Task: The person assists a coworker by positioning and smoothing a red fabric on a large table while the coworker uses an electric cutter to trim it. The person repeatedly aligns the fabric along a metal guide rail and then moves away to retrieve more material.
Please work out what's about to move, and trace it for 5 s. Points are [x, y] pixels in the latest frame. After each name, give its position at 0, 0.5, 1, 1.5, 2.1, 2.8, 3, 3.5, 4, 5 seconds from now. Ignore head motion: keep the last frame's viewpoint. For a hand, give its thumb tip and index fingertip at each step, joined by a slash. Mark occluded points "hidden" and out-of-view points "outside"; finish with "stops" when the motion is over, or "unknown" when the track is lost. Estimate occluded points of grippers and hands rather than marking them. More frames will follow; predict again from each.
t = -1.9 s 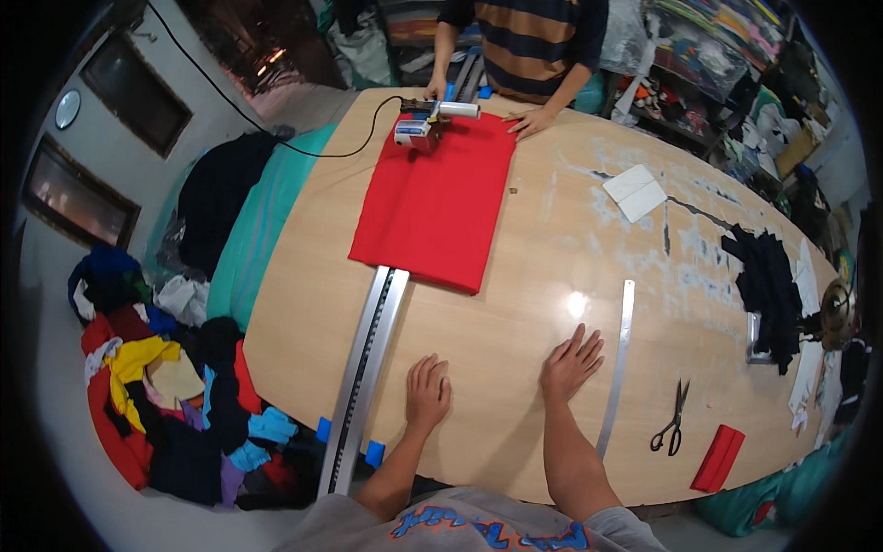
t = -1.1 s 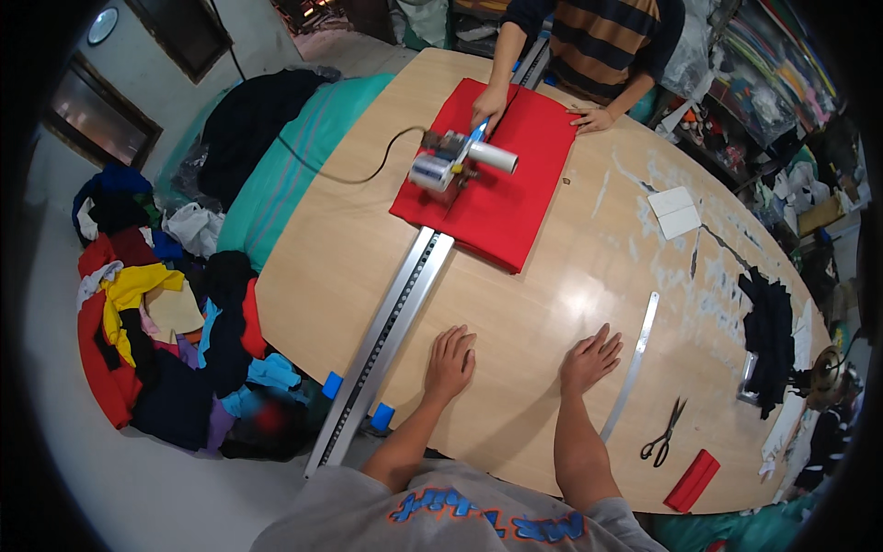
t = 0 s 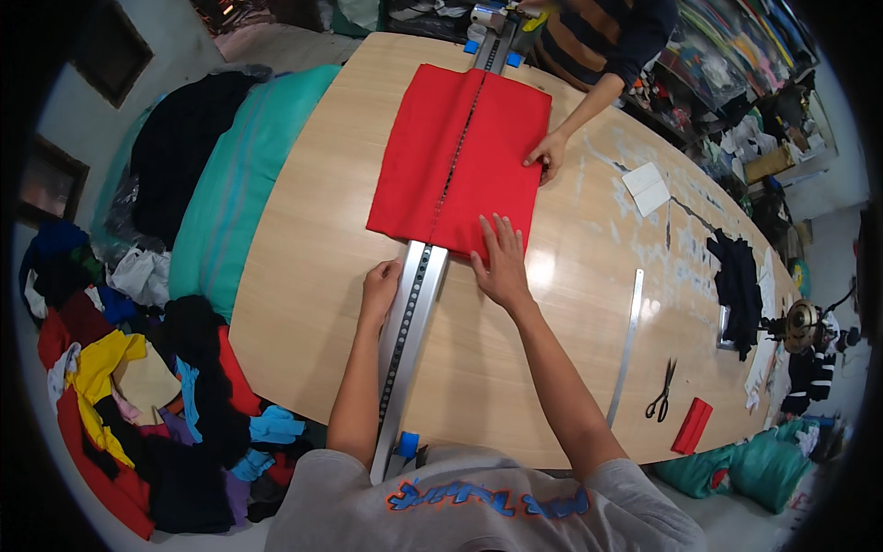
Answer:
red fabric offcut: [418, 152] [423, 141] [409, 326] [501, 470] [603, 506] [742, 501] [717, 470] stops
flat metal ruler: [629, 348] [629, 348] [629, 348] [629, 348] [605, 380] [592, 364] [592, 364] [592, 364] [592, 364] hidden
left hand: [398, 257]/[401, 263] [394, 205]/[398, 211] [480, 411]/[480, 413] [462, 450]/[482, 426] [602, 479]/[600, 469] [558, 478]/[549, 463] [564, 478]/[555, 464] [596, 472]/[582, 469] [673, 482]/[661, 481] [749, 426]/[753, 421]
right hand: [480, 254]/[488, 220] [464, 265]/[471, 230] [486, 350]/[466, 349] [510, 479]/[504, 463] [598, 499]/[598, 482] [700, 518]/[700, 518] [614, 494]/[606, 498] [622, 503]/[617, 512] [641, 517]/[635, 519] [744, 525]/[743, 524]

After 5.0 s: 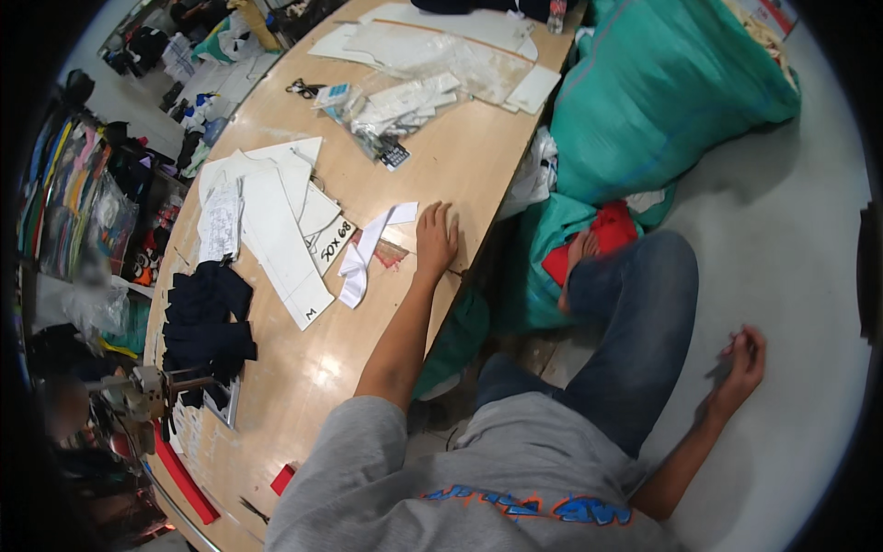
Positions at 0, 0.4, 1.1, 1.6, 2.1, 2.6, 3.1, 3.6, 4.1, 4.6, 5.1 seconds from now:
left hand: [455, 225]/[448, 208] [457, 204]/[451, 190] [462, 190]/[450, 174] [463, 114]/[466, 124] [274, 37]/[283, 39] unknown
right hand: [740, 334]/[739, 324] [605, 119]/[598, 112] [499, 128]/[496, 106] [503, 132]/[499, 119] [580, 17]/[572, 25] outside outside outside [282, 8]/[282, 12] [240, 36]/[240, 38] outside

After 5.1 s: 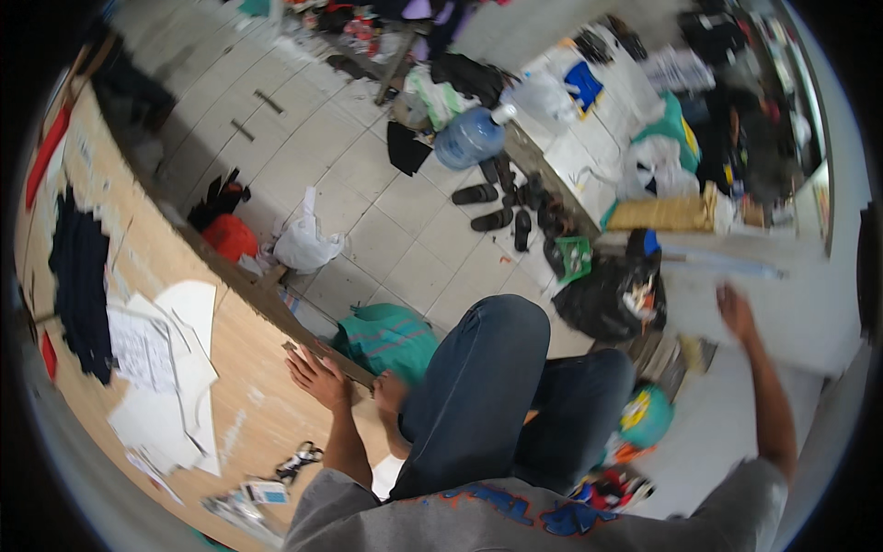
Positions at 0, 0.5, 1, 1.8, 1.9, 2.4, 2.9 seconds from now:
left hand: [322, 359]/[300, 346] [316, 373]/[301, 361] [538, 314]/[531, 305] [551, 265]/[547, 257] [557, 258]/[552, 251] [587, 247]/[582, 240] [636, 231]/[624, 229]
right hand: [712, 292]/[712, 286] [583, 316]/[583, 323] [577, 270]/[571, 267] [583, 257]/[578, 252] [583, 258]/[578, 253] [593, 254]/[586, 250] [632, 239]/[627, 239]

